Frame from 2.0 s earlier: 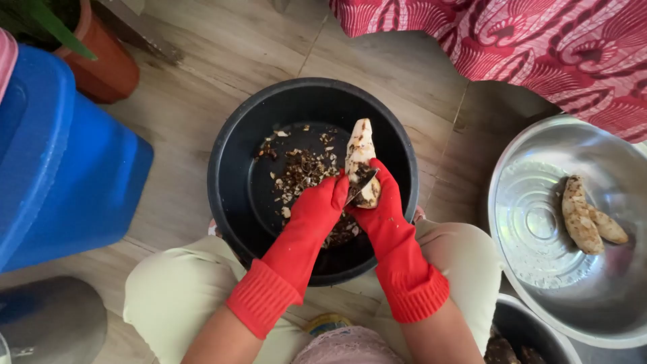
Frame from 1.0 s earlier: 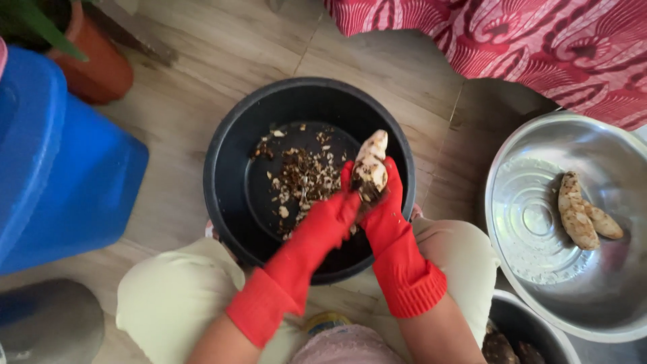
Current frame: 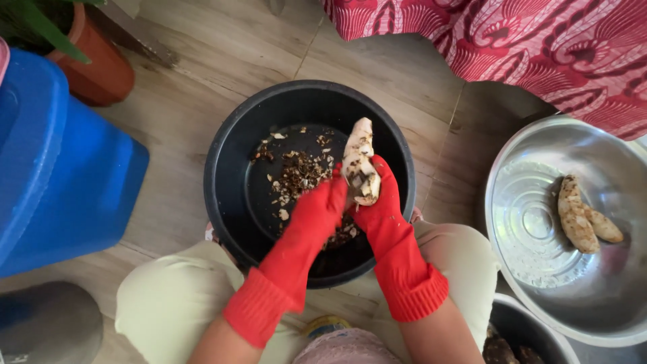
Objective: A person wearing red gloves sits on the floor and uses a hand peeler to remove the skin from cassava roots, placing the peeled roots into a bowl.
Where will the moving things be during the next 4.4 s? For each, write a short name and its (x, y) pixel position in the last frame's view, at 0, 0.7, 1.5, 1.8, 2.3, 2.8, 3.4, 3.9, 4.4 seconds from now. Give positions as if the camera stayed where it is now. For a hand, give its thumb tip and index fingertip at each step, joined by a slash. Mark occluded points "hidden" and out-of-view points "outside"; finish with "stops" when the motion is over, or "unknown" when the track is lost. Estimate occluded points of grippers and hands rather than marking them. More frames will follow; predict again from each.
partly peeled cassava root: (360, 162) (364, 168) (369, 178) (364, 174) (366, 187) (367, 179) (367, 178) (370, 163) (369, 183)
small metal peeler: (351, 186) (350, 176) (369, 211) (349, 175) (357, 196) (349, 183) (353, 189) (304, 179) (348, 208)
left hand: (343, 181)/(343, 203) (341, 171)/(338, 183) (360, 202)/(353, 216) (337, 174)/(339, 185) (352, 190)/(346, 203) (337, 181)/(341, 191) (341, 192)/(352, 205) (308, 189)/(302, 169) (340, 227)/(343, 196)
right hand: (375, 164)/(368, 153) (375, 162)/(358, 157) (386, 166)/(361, 166) (370, 172)/(359, 167) (384, 175)/(360, 170) (350, 187)/(352, 175) (384, 167)/(360, 165) (387, 163)/(361, 158) (365, 211)/(375, 165)

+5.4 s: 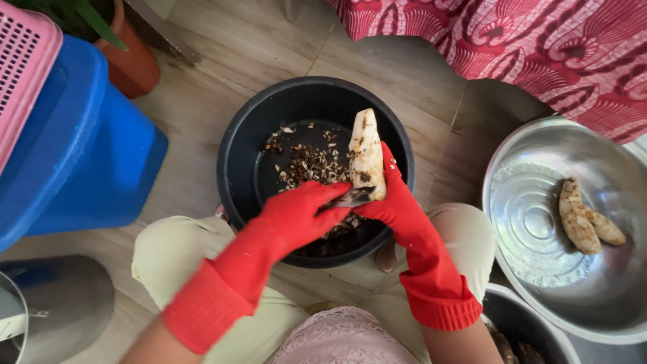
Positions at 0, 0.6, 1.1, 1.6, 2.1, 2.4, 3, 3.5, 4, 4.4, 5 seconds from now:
partly peeled cassava root: (366, 157) (368, 154) (362, 156) (366, 155) (362, 157) (366, 152) (365, 156) (365, 163) (374, 163) (369, 164) (366, 171)
small metal peeler: (352, 197) (350, 190) (353, 193) (345, 193) (345, 195) (355, 182) (355, 184) (352, 186) (353, 198) (361, 180) (343, 168)
left hand: (344, 212)/(346, 188) (347, 199)/(351, 180) (348, 207)/(349, 181) (336, 205)/(339, 181) (337, 207)/(341, 183) (350, 197)/(350, 173) (349, 198)/(351, 175) (344, 201)/(347, 179) (349, 214)/(351, 189) (365, 198)/(356, 174) (352, 179)/(345, 173)
right hand: (347, 203)/(381, 136) (346, 202)/(381, 139) (345, 203)/(375, 143) (341, 201)/(377, 141) (342, 199)/(381, 140) (347, 199)/(380, 143) (345, 198)/(375, 149) (353, 197)/(376, 150) (390, 165)/(366, 165) (385, 170)/(367, 166) (380, 172)/(364, 167)

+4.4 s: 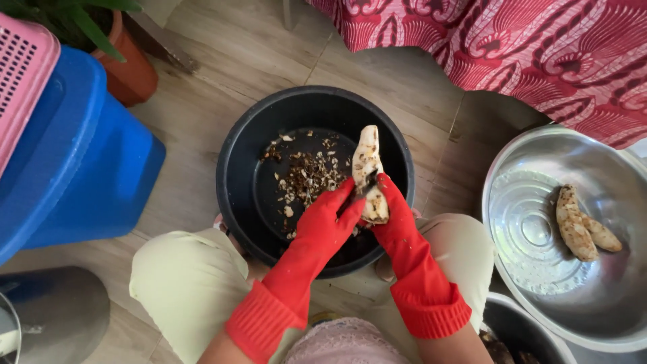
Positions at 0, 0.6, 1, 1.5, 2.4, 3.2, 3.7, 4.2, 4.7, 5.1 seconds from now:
partly peeled cassava root: (369, 174) (366, 181) (365, 180) (356, 189) (350, 198) (375, 175) stops
small metal peeler: (362, 190) (343, 178) (351, 189) (345, 172) (328, 167) (363, 216) (365, 206) (367, 204) (363, 200) (355, 202)
left hand: (366, 208)/(356, 184) (352, 189)/(346, 183) (345, 204)/(345, 180) (342, 192)/(338, 169) (328, 179)/(323, 163) (364, 233)/(357, 193) (364, 224)/(355, 191) (368, 221)/(354, 194) (363, 216)/(352, 191) (355, 207)/(351, 194)
right hand: (386, 180)/(367, 176) (380, 182)/(364, 177) (361, 191)/(374, 164) (353, 198)/(366, 172) (337, 214)/(355, 176) (388, 176)/(365, 174) (396, 175)/(370, 173) (384, 181)/(364, 177) (393, 175)/(372, 178) (389, 180)/(367, 173)

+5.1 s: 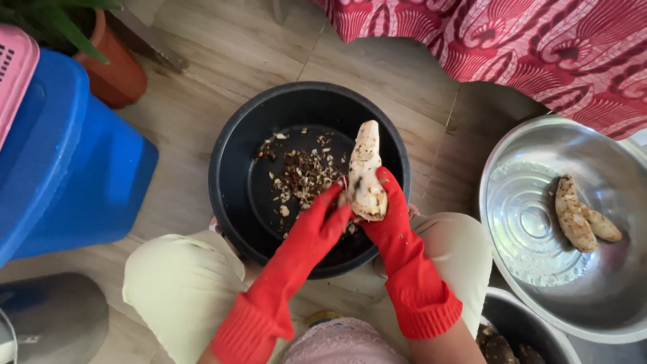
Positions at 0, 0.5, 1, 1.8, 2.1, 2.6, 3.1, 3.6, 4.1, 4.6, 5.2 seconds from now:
small metal peeler: (346, 196) (347, 185) (345, 197) (351, 197) (341, 186) (354, 198) (355, 207) (354, 204) (343, 180) (358, 183) (359, 214)
left hand: (344, 201)/(341, 188) (351, 208)/(339, 184) (341, 221)/(340, 196) (349, 216)/(345, 177) (339, 206)/(332, 177) (353, 221)/(348, 183) (351, 227)/(347, 186) (350, 227)/(347, 181) (350, 201)/(348, 175) (355, 205)/(347, 168) (356, 234)/(349, 187)
right hand: (380, 172)/(358, 166) (373, 177)/(352, 170) (375, 172)/(356, 175) (379, 189)/(365, 187) (378, 180)/(354, 177) (345, 210)/(360, 176) (347, 208)/(359, 176) (342, 212)/(357, 177) (343, 215)/(363, 187) (355, 210)/(358, 190) (392, 168)/(359, 156)

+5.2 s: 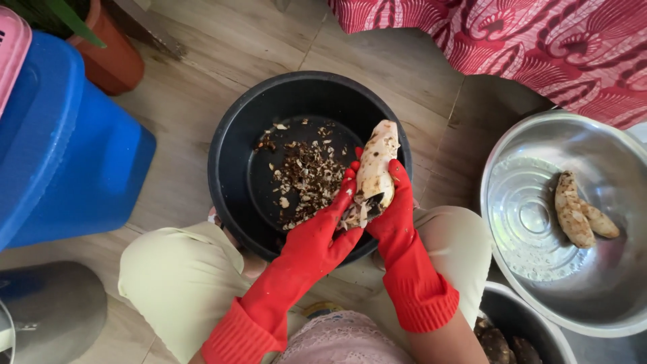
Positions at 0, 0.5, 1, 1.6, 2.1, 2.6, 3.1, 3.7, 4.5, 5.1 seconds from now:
partly peeled cassava root: (377, 167) (376, 178) (375, 178) (376, 170) (371, 175) (374, 170) (359, 167) (396, 105) (391, 109) (386, 103)
small metal peeler: (362, 210) (366, 187) (369, 196) (350, 191) (341, 196) (348, 189) (336, 185) (385, 159) (383, 160) (380, 136)
left hand: (359, 230)/(353, 182) (371, 200)/(359, 167) (368, 218)/(361, 178) (340, 214)/(349, 184) (323, 215)/(336, 188) (344, 211)/(342, 185) (338, 200)/(336, 177) (373, 178)/(368, 129) (370, 175)/(370, 127) (385, 152)/(364, 127)
right hand: (396, 163)/(363, 150) (393, 163)/(366, 161) (391, 167)/(360, 164) (385, 175)/(358, 161) (377, 180)/(353, 163) (371, 179)/(363, 164) (379, 161)/(358, 164) (421, 99)/(382, 110) (422, 93)/(376, 108) (401, 98)/(383, 100)

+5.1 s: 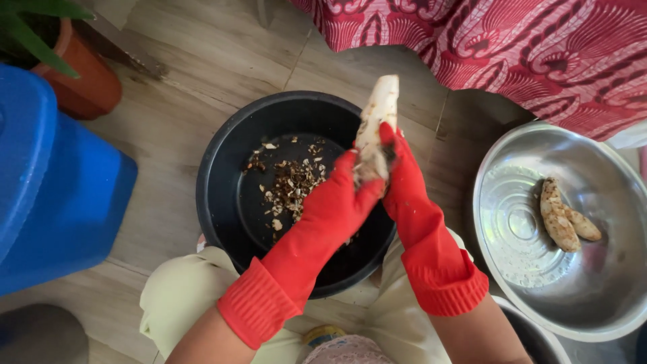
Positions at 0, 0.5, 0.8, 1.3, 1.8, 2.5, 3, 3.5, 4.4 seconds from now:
partly peeled cassava root: (376, 133) (377, 139) (387, 138) (379, 139) (378, 141) (399, 144) (399, 147) (398, 149) (398, 143)
small metal peeler: (372, 167) (367, 161) (380, 188) (376, 173) (375, 173) (377, 149) (391, 176) (380, 163) (386, 171)
left hand: (379, 184)/(355, 156) (369, 185)/(355, 153) (375, 207)/(365, 155) (372, 195)/(363, 152) (371, 190)/(361, 153) (381, 172)/(370, 146) (377, 178)/(375, 152) (385, 167)/(376, 142) (380, 193)/(368, 149)
right hand: (392, 130)/(372, 128) (400, 130)/(378, 133) (402, 121)/(374, 134) (394, 129)/(368, 134) (389, 133)/(370, 135) (403, 136)/(382, 134) (409, 143)/(389, 133) (409, 133)/(381, 137) (410, 130)/(382, 130)

